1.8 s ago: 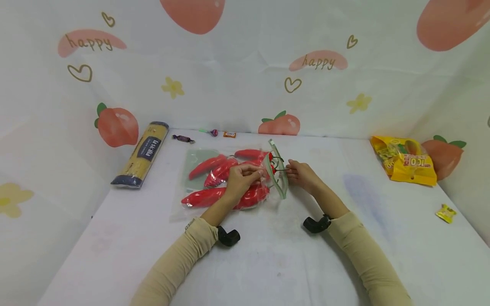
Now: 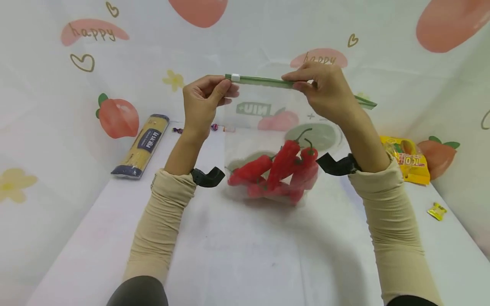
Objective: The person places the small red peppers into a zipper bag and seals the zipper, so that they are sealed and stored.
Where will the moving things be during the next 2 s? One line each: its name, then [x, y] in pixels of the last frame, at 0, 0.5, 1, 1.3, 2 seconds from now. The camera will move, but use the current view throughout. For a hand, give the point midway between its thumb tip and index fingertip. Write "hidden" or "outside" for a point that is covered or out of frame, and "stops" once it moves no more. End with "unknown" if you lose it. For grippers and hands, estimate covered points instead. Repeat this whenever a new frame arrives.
right hand: [285, 80] [230, 73] [249, 81] [295, 80] [342, 87]

